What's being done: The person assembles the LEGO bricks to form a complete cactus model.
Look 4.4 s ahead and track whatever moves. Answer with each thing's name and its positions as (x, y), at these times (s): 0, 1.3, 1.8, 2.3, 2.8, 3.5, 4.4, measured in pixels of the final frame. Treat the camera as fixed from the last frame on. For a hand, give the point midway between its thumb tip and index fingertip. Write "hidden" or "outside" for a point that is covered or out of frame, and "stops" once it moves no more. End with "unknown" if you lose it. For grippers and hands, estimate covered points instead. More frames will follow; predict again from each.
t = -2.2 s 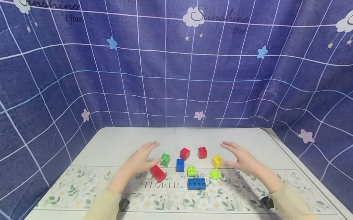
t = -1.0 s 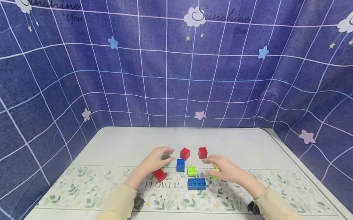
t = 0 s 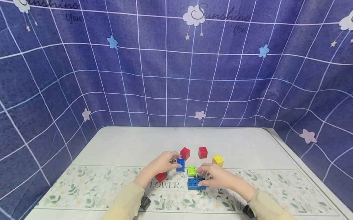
small square blue brick: (181, 165) (180, 164) (181, 167) (184, 170) (188, 173) (190, 178) (189, 179)
long blue brick: (196, 184) (197, 181) (199, 177) (202, 173) (206, 167) (206, 168) (199, 172)
left hand: (178, 161) (176, 163) (176, 165) (180, 169) (184, 171) (185, 176) (184, 178)
right hand: (194, 179) (193, 181) (195, 177) (198, 172) (203, 167) (202, 168) (195, 172)

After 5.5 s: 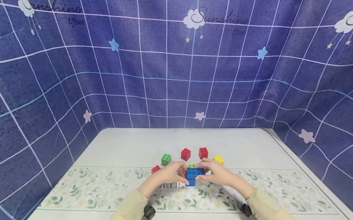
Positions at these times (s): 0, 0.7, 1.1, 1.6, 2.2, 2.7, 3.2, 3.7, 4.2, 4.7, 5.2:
left hand: (184, 178) (185, 178) (185, 177) (185, 178) (184, 178) (183, 177) (182, 168) (185, 163) (188, 164) (187, 165) (185, 165)

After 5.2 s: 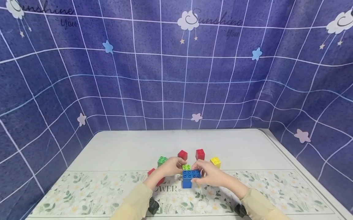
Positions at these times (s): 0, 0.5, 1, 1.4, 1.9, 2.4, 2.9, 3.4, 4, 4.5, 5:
left hand: (181, 168) (182, 167) (183, 162) (182, 161) (181, 160) (181, 164) (182, 166) stops

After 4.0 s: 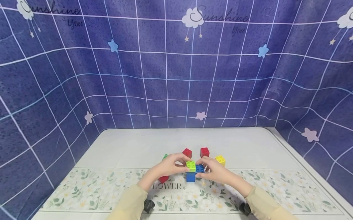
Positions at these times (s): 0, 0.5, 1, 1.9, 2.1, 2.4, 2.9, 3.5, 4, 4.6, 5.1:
long red brick: (164, 178) (164, 178) (164, 178) (164, 178) (164, 178) (164, 178) (164, 178) (161, 174) (162, 174) (163, 173) (163, 171)
left hand: (187, 166) (187, 166) (187, 166) (183, 165) (179, 164) (170, 163) (162, 166) (157, 169) (157, 169) (159, 173) (161, 171)

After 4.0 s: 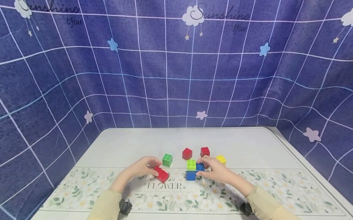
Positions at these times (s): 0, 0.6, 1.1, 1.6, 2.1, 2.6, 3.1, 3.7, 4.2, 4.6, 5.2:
long red brick: (161, 174) (162, 174) (163, 172) (169, 165) (172, 160) (179, 157) (184, 158) (188, 160) stops
left hand: (157, 169) (159, 172) (161, 171) (166, 165) (169, 160) (175, 156) (180, 157) (184, 159) stops

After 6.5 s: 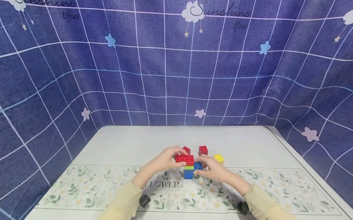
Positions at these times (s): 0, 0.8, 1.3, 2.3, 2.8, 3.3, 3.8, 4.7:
small lime green brick: hidden hidden hidden (214, 173) (215, 173) (215, 175) (213, 172) (208, 165)
right hand: (189, 168) (190, 167) (191, 167) (206, 172) (210, 174) (210, 176) (207, 172) (203, 166)

